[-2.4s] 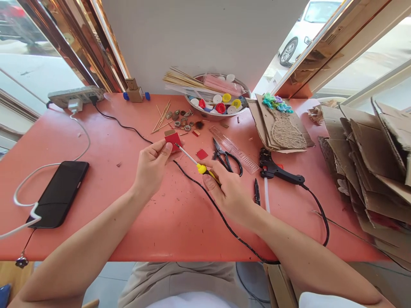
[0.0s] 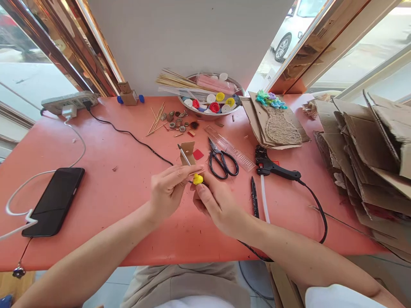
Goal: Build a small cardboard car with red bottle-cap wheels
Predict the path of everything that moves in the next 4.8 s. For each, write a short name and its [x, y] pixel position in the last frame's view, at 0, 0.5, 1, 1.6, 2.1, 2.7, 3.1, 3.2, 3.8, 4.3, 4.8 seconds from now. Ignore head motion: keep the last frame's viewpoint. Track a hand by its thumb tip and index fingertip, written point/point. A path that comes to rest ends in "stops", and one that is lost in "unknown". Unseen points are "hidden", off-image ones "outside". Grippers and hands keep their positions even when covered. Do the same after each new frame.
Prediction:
folded cardboard piece with red square: [188, 155] [182, 150] [183, 153] [179, 150] [186, 155] [185, 151] [186, 153] [185, 153] [186, 153] [182, 149] [163, 140]
yellow and black screwdriver: [198, 180] [195, 186] [195, 189] [192, 190] [196, 188] [198, 178] [196, 186] [197, 186] [194, 189] [192, 191] [197, 178]
left hand: [186, 169]/[204, 169] [184, 167]/[200, 167] [181, 168]/[200, 170] [181, 165]/[198, 167] [183, 168]/[201, 168] [188, 164]/[200, 165] [183, 167]/[202, 168] [181, 167]/[203, 168] [183, 167]/[199, 168] [181, 158]/[191, 162] [166, 140]/[166, 137]
right hand: [190, 184]/[193, 193] [188, 188]/[193, 200] [187, 190]/[192, 203] [185, 189]/[191, 203] [183, 189]/[190, 201] [190, 181]/[197, 190] [182, 189]/[192, 199] [183, 188]/[193, 199] [181, 194]/[188, 203] [179, 197]/[187, 205] [195, 182]/[193, 187]

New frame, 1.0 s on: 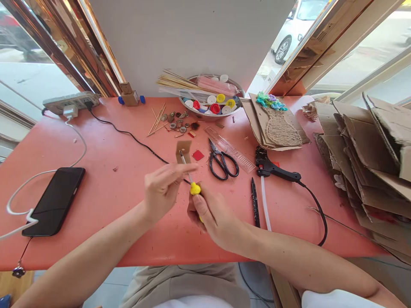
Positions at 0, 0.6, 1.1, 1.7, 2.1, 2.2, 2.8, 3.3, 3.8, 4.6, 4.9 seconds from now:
folded cardboard piece with red square: [184, 154] [180, 151] [186, 156] [185, 151] [187, 154] [186, 153] [186, 154] [182, 150] [163, 141] [188, 154] [178, 146]
yellow and black screwdriver: [195, 189] [193, 191] [197, 189] [200, 180] [198, 188] [198, 188] [195, 190] [192, 192] [197, 179] [198, 179] [195, 184]
left hand: [182, 168]/[200, 170] [181, 166]/[199, 168] [183, 168]/[201, 169] [188, 165]/[201, 166] [184, 167]/[203, 169] [182, 168]/[203, 169] [184, 167]/[199, 168] [182, 159]/[191, 162] [167, 141]/[166, 138] [194, 168]/[204, 168] [180, 152]/[182, 155]
right hand: [187, 190]/[192, 204] [185, 189]/[191, 203] [183, 189]/[190, 202] [190, 182]/[197, 190] [183, 189]/[192, 200] [183, 189]/[193, 199] [181, 194]/[188, 204] [179, 197]/[187, 205] [195, 183]/[193, 187] [190, 183]/[190, 189] [186, 193]/[188, 200]

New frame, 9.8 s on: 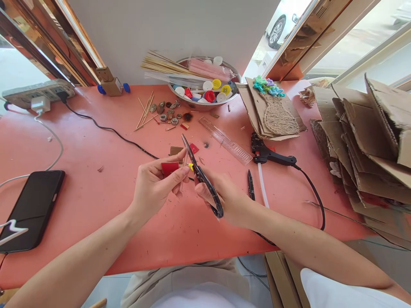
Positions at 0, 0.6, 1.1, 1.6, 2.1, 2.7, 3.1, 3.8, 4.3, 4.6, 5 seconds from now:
folded cardboard piece with red square: [171, 165] [165, 156] [175, 155] [176, 151] [178, 156] [169, 154] [180, 158] [179, 158] [182, 158] [180, 157] [190, 160]
black-handled scissors: [201, 176] [212, 150] [218, 151] stops
translucent pink straw: [184, 165] [179, 165] [194, 154] [190, 161] [190, 162] [192, 169] [196, 172] [195, 173] [196, 174] [197, 173] hidden
left hand: [192, 170]/[186, 180] [194, 162]/[187, 158] [189, 159]/[192, 153] [177, 151]/[191, 146] [188, 168]/[195, 138] [194, 183]/[195, 141] [188, 173]/[201, 144] [189, 176]/[204, 148] [192, 178]/[207, 152] [193, 176]/[213, 154] [193, 181]/[213, 162]
right hand: [183, 180]/[189, 187] [209, 158]/[211, 157] [195, 172]/[196, 162] [207, 171]/[193, 167] [203, 171]/[196, 170] [203, 179]/[195, 180] [201, 172]/[192, 185] [196, 175]/[197, 193] [196, 178]/[197, 193] [194, 171]/[199, 188] [200, 173]/[200, 191]

